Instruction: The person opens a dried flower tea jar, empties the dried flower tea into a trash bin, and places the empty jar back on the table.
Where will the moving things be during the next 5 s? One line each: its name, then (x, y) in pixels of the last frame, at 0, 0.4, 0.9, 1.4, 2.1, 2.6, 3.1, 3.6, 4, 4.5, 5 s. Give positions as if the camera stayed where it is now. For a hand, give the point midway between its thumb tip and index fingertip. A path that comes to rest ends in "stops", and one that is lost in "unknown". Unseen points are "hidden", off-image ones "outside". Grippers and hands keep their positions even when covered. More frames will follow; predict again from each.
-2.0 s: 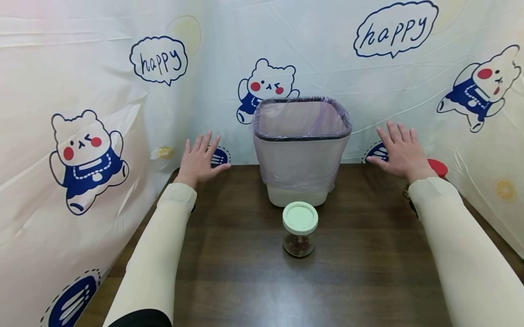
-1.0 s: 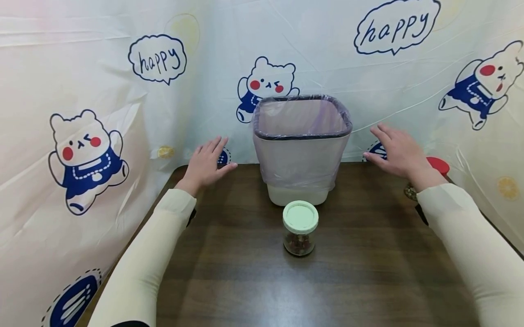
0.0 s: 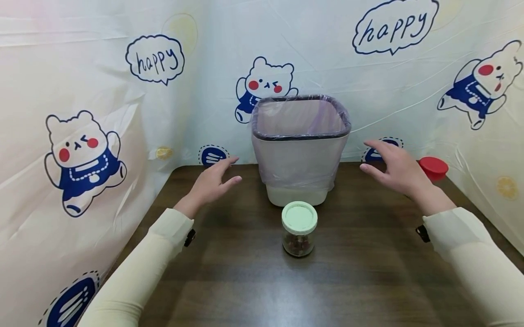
left hand: (232, 167) (240, 177) (251, 191) (268, 211) (284, 227) (290, 230) stops
right hand: (356, 156) (351, 165) (338, 178) (320, 193) (301, 210) (295, 217) (291, 223) stops

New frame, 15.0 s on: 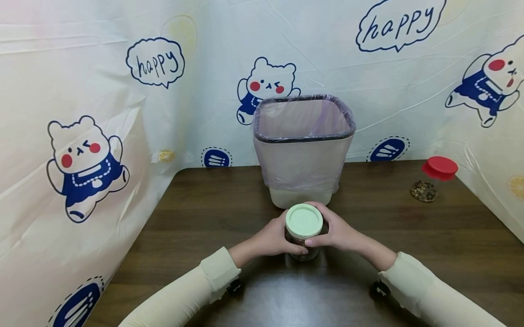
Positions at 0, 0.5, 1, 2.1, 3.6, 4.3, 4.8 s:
light green jar lid: (304, 220) (304, 220) (304, 220) (304, 220) (317, 202) (335, 192) (342, 191)
right hand: (295, 223) (297, 221) (299, 221) (293, 222) (308, 201) (327, 192) (333, 191)

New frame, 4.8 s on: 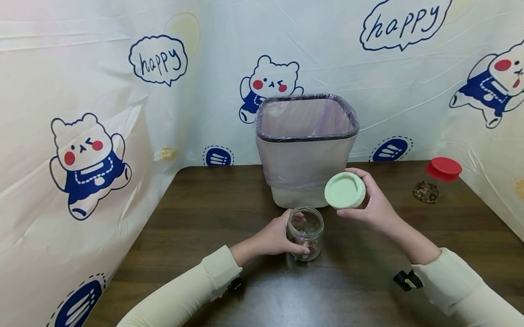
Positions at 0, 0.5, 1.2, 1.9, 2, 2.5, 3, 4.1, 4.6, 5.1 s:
light green jar lid: (345, 191) (349, 191) (347, 196) (342, 220) (340, 222) (337, 225) (333, 225) (330, 226) (332, 226) (335, 228)
right hand: (336, 191) (338, 190) (335, 196) (329, 222) (328, 223) (325, 226) (321, 227) (318, 227) (320, 223) (337, 193)

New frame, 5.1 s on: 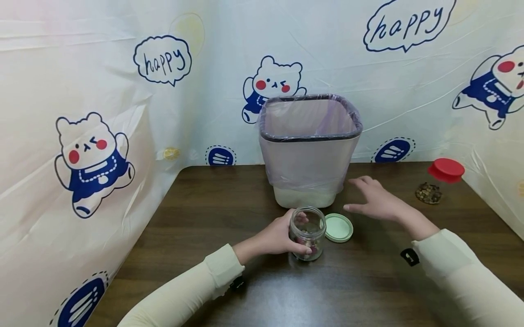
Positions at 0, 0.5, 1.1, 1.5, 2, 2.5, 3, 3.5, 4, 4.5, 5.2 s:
clear glass jar of dried flower tea: (307, 235) (307, 236) (307, 236) (307, 236) (307, 236) (307, 236) (307, 236) (307, 236) (303, 235) (298, 233) (274, 214)
left hand: (301, 235) (301, 235) (301, 235) (301, 235) (301, 235) (301, 235) (301, 235) (302, 236) (298, 234) (293, 231) (269, 209)
right hand: (339, 193) (357, 151) (366, 109) (357, 97) (344, 99) (342, 105) stops

